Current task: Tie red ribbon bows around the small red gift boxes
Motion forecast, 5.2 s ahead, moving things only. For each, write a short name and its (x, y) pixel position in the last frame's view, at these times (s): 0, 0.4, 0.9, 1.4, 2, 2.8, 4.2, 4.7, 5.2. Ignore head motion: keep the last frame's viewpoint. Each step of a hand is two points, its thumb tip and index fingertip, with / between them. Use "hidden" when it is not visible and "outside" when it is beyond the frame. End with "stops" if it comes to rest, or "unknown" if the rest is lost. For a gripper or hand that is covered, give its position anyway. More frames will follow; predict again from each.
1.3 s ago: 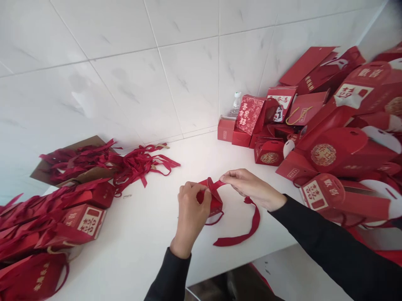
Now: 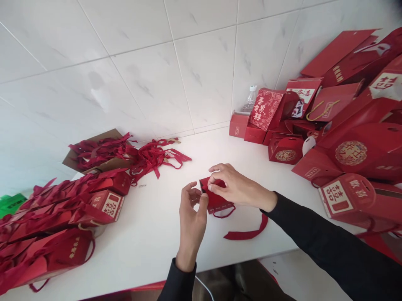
small red gift box with cord handle: (217, 197) (217, 197) (218, 194) (220, 193) (220, 193) (220, 193) (234, 193) (231, 196) (231, 197)
red satin ribbon: (251, 233) (251, 233) (216, 186) (237, 198) (217, 181) (224, 181) (227, 176) (219, 181) (223, 185)
left hand: (204, 192)/(197, 185) (197, 188)/(200, 189) (167, 191)/(167, 194) (196, 193)/(206, 192) (187, 172)/(196, 172) (211, 181)/(213, 184) (232, 176)/(232, 187) (224, 173)/(230, 185) (220, 186)/(228, 176)
right hand: (210, 185)/(210, 192) (205, 185)/(206, 192) (221, 190)/(220, 168) (238, 190)/(242, 209) (233, 163)/(232, 171) (241, 180)/(237, 166) (234, 169)/(227, 169) (231, 174)/(218, 173) (229, 172)/(222, 179)

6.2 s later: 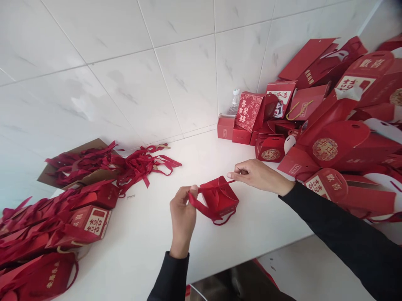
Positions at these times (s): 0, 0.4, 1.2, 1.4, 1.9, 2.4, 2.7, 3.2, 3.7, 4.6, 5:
small red gift box with cord handle: (219, 198) (220, 197) (220, 197) (220, 197) (228, 208) stops
red satin ribbon: (210, 196) (219, 190) (219, 192) (219, 188) (225, 192) (224, 194) (225, 191) (223, 191) (224, 197) stops
left hand: (196, 186)/(200, 194) (192, 191)/(202, 187) (189, 197)/(199, 191) (202, 190)/(214, 187) (215, 189)/(222, 203) (221, 194)/(222, 196) (221, 192)/(225, 194) (221, 189)/(227, 196) (231, 200)/(234, 203) (223, 187)/(230, 203) (224, 195)/(225, 195)
right hand: (225, 176)/(243, 181) (235, 171)/(244, 190) (237, 177)/(238, 184) (236, 173)/(237, 179) (230, 180)/(227, 184) (229, 186)/(223, 190) (230, 188)/(224, 186) (235, 187)/(230, 185) (227, 189)/(224, 195) (227, 192)/(226, 196) (227, 204)/(225, 204)

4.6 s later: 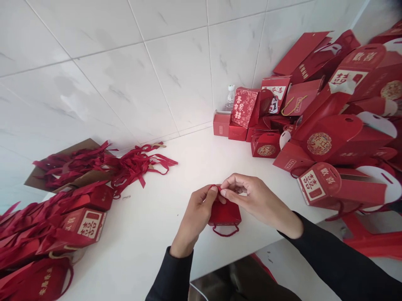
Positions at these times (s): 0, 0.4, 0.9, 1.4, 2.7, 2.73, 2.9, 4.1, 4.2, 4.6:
red satin ribbon: (219, 191) (220, 194) (221, 194) (220, 194) (222, 203) (222, 204) (222, 202) (222, 198) stops
left hand: (219, 186)/(226, 201) (220, 194)/(221, 194) (211, 198)/(223, 196) (214, 200)/(223, 200) (207, 210)/(206, 213) (207, 210)/(206, 212) (206, 210)/(206, 212) (219, 203)/(222, 205) (219, 204)/(221, 203) (218, 210)/(219, 201)
right hand: (223, 190)/(222, 194) (223, 202)/(221, 202) (224, 186)/(215, 190) (220, 192)/(222, 199) (237, 191)/(238, 196) (238, 191)/(238, 196) (238, 192)/(239, 196) (228, 187)/(226, 192) (229, 186)/(226, 189) (228, 214)/(236, 216)

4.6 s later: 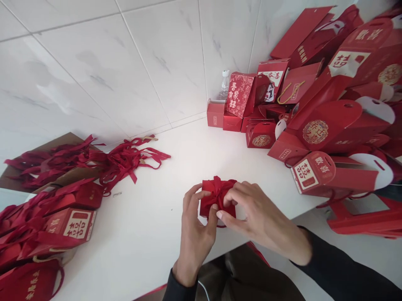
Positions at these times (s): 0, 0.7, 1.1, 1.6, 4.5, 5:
left hand: (212, 204)/(212, 195) (211, 204)/(210, 198) (206, 207)/(209, 207) (206, 210)/(207, 211) unknown
right hand: (222, 208)/(230, 210) (219, 182)/(217, 181) (228, 182)/(227, 188) (230, 183)/(230, 189) (219, 117)/(223, 112) (208, 109)/(213, 107)

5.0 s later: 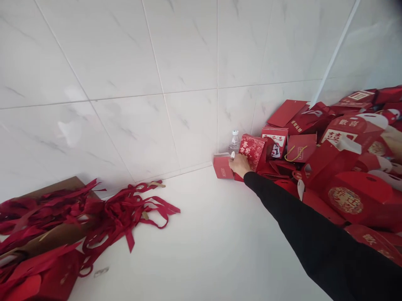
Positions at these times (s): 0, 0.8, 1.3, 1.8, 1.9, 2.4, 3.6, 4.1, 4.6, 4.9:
small red gift box with rounded flaps: (224, 167) (202, 285) outside (215, 299) outside outside outside outside outside outside
red satin ribbon: hidden (163, 213) (163, 213) (159, 208) (168, 205) (266, 231) (299, 251) (296, 252) (298, 256) (295, 253)
right hand: (223, 160)/(226, 158) (225, 265)/(228, 276) (193, 272)/(205, 291) (174, 215)/(175, 213) (186, 204)/(189, 207) (283, 191)/(279, 171) (247, 288)/outside (240, 285)/outside (238, 288)/outside (233, 281)/(243, 297)

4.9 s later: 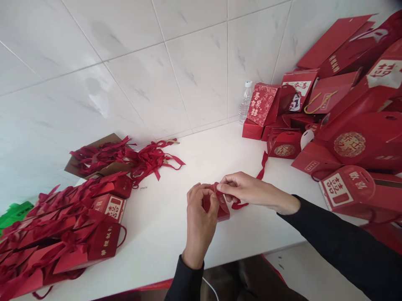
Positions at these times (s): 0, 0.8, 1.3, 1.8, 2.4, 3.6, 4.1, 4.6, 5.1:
red satin ribbon: (261, 172) (245, 181) (248, 182) (250, 182) (251, 182) hidden (212, 206) (214, 203) (217, 195)
left hand: (213, 193)/(217, 197) (180, 201)/(183, 202) (197, 207)/(190, 202) (198, 206)/(191, 201) (191, 205)/(194, 201) unknown
right hand: (215, 187)/(222, 197) (204, 198)/(203, 201) (206, 195)/(207, 203) (207, 192)/(213, 202) (204, 192)/(210, 202) (266, 226)/(263, 224) (165, 254)/(149, 270) (248, 193)/(245, 203) (238, 175)/(241, 184)

